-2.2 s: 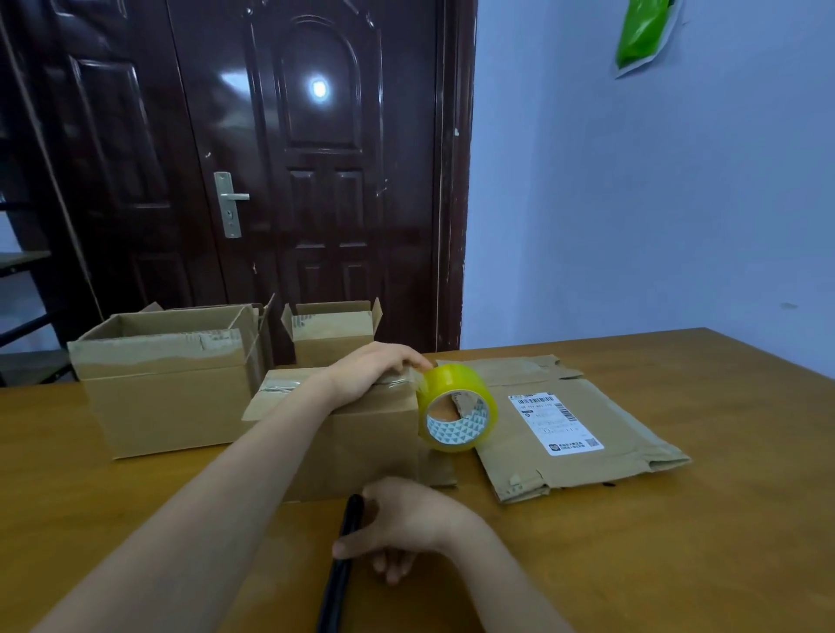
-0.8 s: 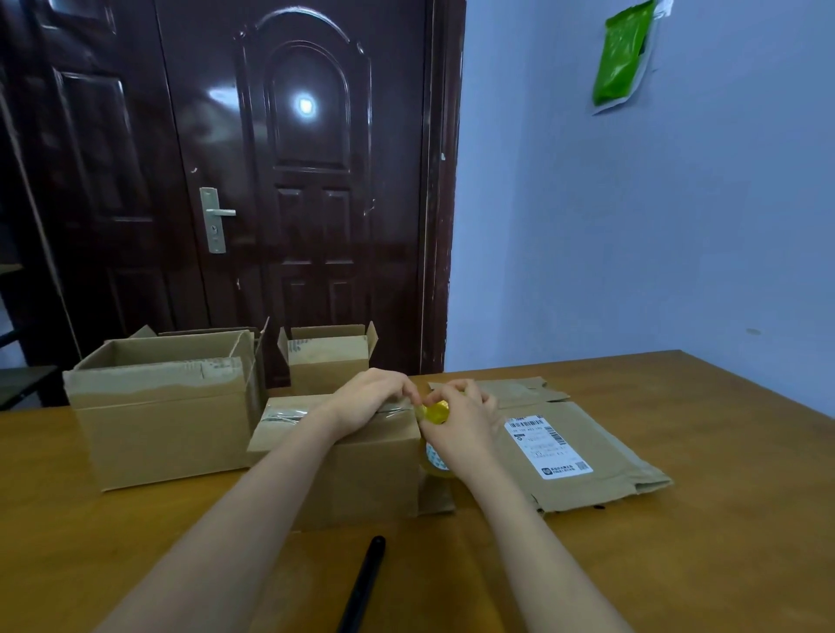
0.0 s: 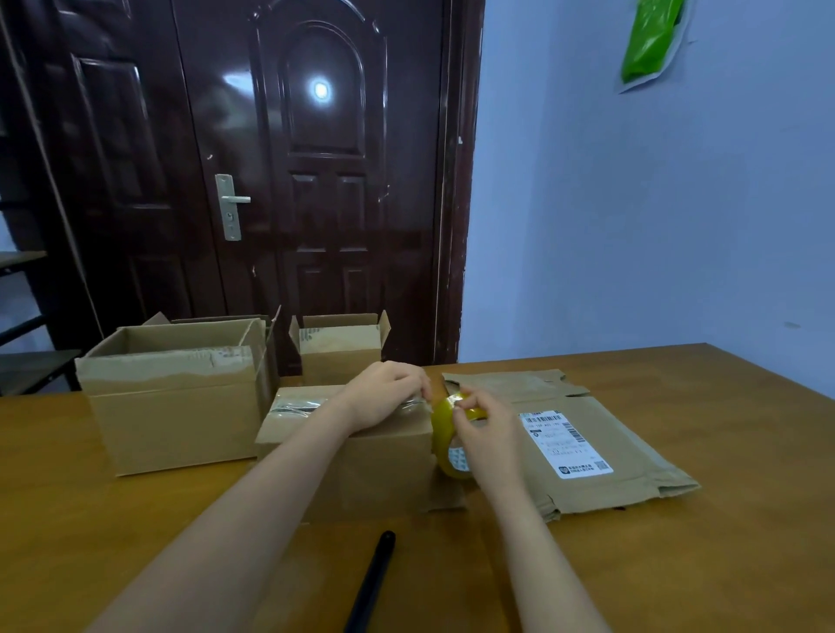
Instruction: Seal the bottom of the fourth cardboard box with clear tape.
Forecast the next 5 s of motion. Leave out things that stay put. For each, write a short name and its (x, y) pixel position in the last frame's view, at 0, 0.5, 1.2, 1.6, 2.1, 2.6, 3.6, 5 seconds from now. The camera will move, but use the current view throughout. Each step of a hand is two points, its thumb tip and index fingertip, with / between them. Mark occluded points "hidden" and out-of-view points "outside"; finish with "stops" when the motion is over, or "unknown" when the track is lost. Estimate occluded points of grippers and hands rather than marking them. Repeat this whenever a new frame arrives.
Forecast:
yellowish clear tape roll: (455, 439) (464, 439) (463, 437) (463, 440) (480, 391) (450, 336) (394, 322) (238, 388)
left hand: (419, 381)/(432, 403) (438, 403)/(442, 423) (444, 402)/(438, 408) (442, 409)/(435, 379) (479, 384)/(450, 339) (469, 354)/(447, 324) (404, 351)/(392, 294) (266, 368)/(269, 376)
right hand: (454, 408)/(455, 416) (473, 404)/(472, 411) (473, 404)/(472, 408) (471, 407)/(470, 411) (497, 353)/(493, 352) (484, 298)/(474, 299) (447, 279)/(444, 273) (298, 343)/(291, 340)

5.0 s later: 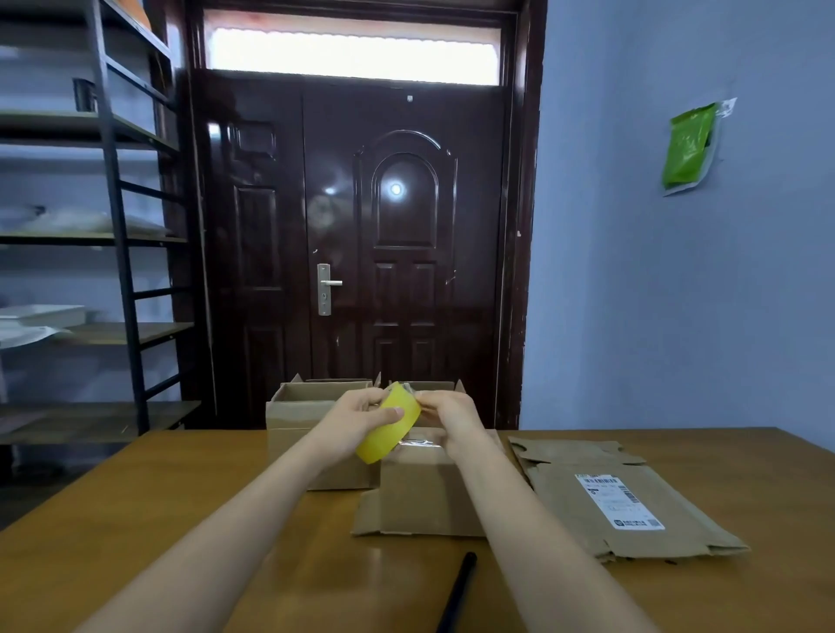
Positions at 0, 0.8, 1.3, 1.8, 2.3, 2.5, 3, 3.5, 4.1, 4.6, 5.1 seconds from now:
yellowish clear tape roll: (388, 423) (310, 455) (312, 465) (289, 483) (275, 532) (278, 553) (278, 564) (272, 550) stops
left hand: (405, 411)/(405, 417) (333, 435)/(318, 454) (337, 446)/(327, 465) (308, 457)/(287, 472) (304, 522)/(268, 527) (320, 553)/(296, 556) (319, 595)/(298, 564) (389, 437)/(374, 441) (412, 440)/(390, 428) (411, 446)/(394, 440) (413, 446)/(388, 436)
right hand: (415, 398)/(410, 396) (355, 404)/(349, 422) (331, 419)/(343, 422) (312, 431)/(312, 447) (351, 390)/(348, 399) (369, 390)/(365, 399) (415, 392)/(407, 398) (504, 401)/(497, 408) (480, 423)/(491, 412) (486, 429)/(504, 425) (524, 403)/(514, 443)

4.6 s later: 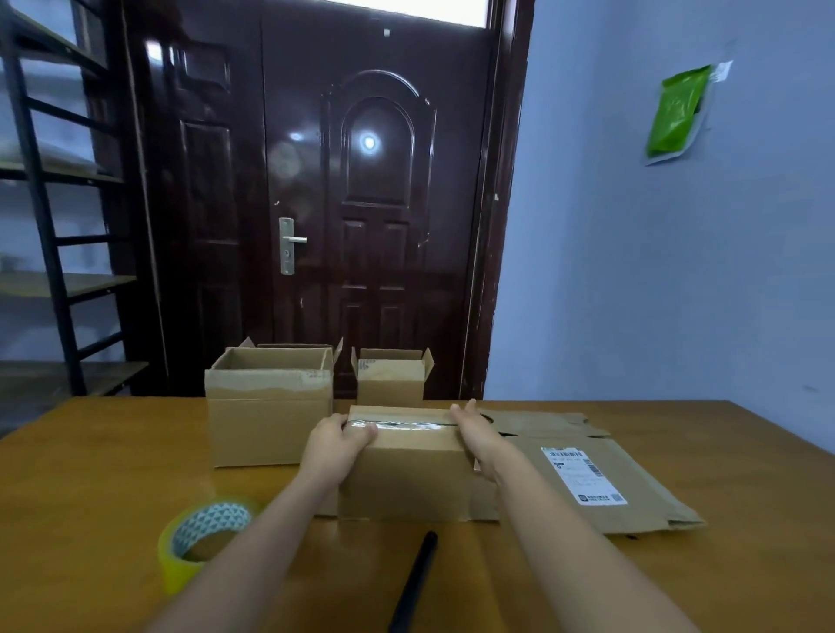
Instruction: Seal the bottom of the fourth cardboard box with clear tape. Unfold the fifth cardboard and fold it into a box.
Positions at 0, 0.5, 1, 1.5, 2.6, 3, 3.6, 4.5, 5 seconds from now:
plain small cardboard box: (406, 463) (409, 463) (412, 461) (443, 377) (434, 363) (418, 416) (408, 405) stops
left hand: (373, 421)/(354, 414) (375, 421)/(347, 409) (376, 421)/(362, 421) (397, 375)/(393, 355) (392, 400)/(373, 377) (374, 447)/(364, 429) (379, 435)/(350, 412) (368, 461)/(364, 442) (391, 479)/(388, 457)
right hand: (455, 403)/(474, 398) (497, 376)/(483, 416) (472, 376)/(452, 419) (522, 333)/(494, 335) (490, 407)/(488, 365) (451, 441)/(467, 424) (456, 436)/(454, 417) (477, 466)/(464, 444) (478, 484)/(464, 462)

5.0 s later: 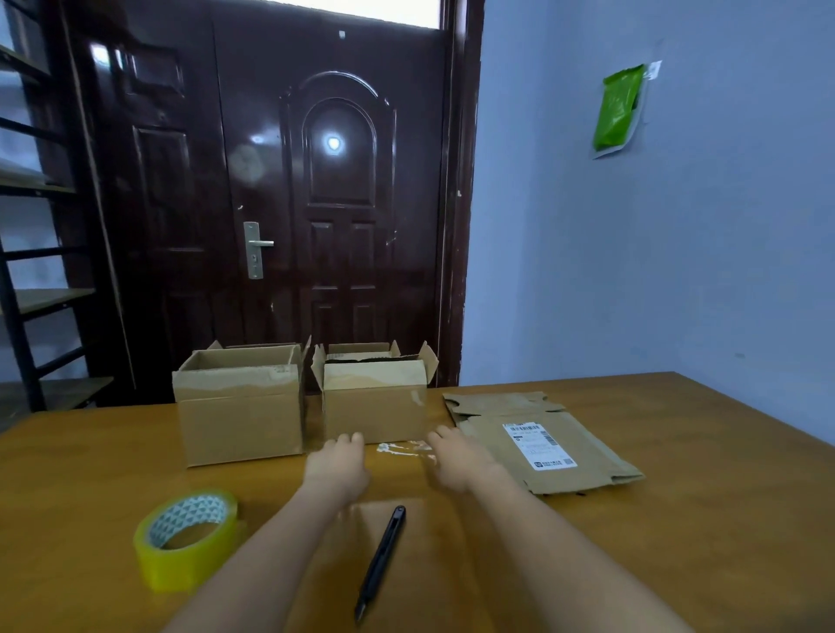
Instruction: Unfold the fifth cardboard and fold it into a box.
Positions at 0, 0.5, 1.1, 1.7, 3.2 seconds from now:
cardboard box with white shipping label: (538, 442) (538, 442) (537, 441) (558, 398) (373, 425)
left hand: (361, 462)/(358, 442) (453, 471)/(446, 443) (498, 450)/(476, 429) (499, 408)/(497, 351) (307, 413)/(271, 387)
right hand: (442, 459)/(430, 441) (538, 466)/(535, 442) (591, 455)/(612, 458) (607, 441)/(610, 457) (463, 429)/(464, 420)

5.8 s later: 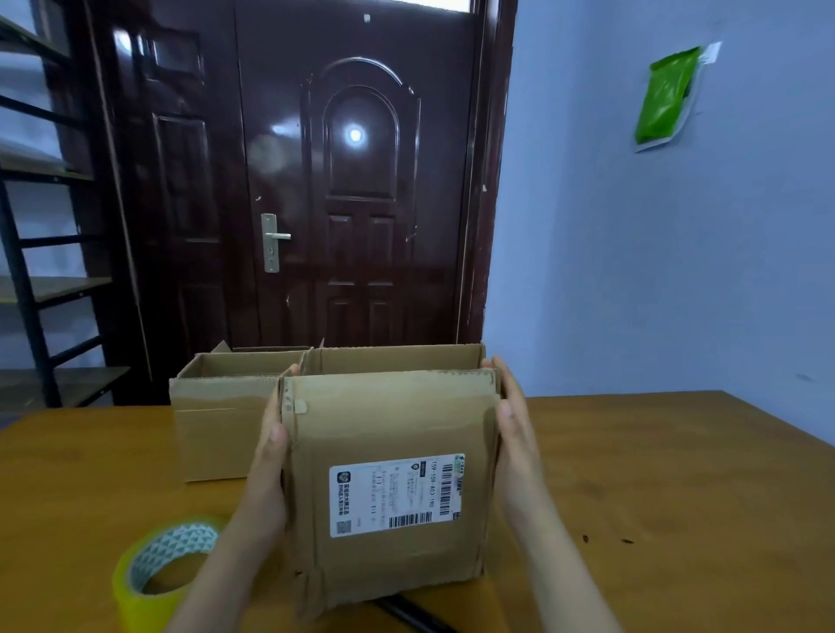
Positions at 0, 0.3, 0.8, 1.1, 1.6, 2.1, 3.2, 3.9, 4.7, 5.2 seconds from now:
cardboard box with white shipping label: (394, 480) (400, 487) (378, 537) (366, 551) (422, 450) (418, 482) (409, 484) (405, 489) stops
left hand: (282, 414)/(305, 370) (314, 433)/(310, 363) (277, 462)/(284, 389) (252, 463)/(265, 377) (338, 347)/(333, 307) (337, 403)/(339, 359) (349, 412)/(349, 380) (333, 415)/(341, 404) (328, 407)/(347, 395) (191, 431)/(209, 434)
right hand: (488, 395)/(490, 354) (468, 420)/(494, 360) (459, 443)/(493, 378) (459, 443)/(498, 374) (498, 367)/(531, 322) (487, 420)/(502, 372) (474, 402)/(462, 389) (486, 413)/(457, 400) (479, 407)/(449, 398) (478, 387)/(480, 347)

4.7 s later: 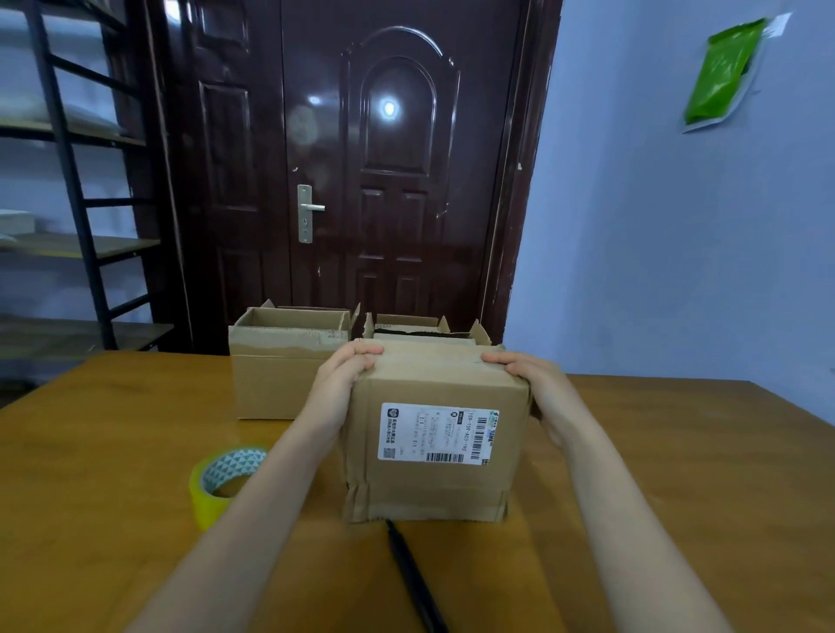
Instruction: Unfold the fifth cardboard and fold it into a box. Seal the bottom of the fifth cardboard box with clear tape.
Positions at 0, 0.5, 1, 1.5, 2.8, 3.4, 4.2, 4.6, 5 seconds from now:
yellowish clear tape roll: (227, 484) (227, 484) (226, 492) (231, 494) (186, 428) (202, 407) (289, 279) (459, 231) (547, 240)
left hand: (371, 355)/(388, 346) (254, 367)/(267, 372) (279, 489)/(304, 461) (288, 495)/(293, 498) (139, 374)/(177, 373) (155, 324)/(176, 332) (218, 220)/(208, 185) (362, 234)/(394, 228) (483, 237)/(504, 246)
right hand: (507, 366)/(479, 356) (508, 346)/(511, 311) (453, 358)/(434, 345) (317, 458)/(302, 471) (171, 446)/(192, 438) (181, 411)/(206, 409) (279, 285)/(309, 291) (434, 281)/(445, 270) (492, 283)/(524, 268)

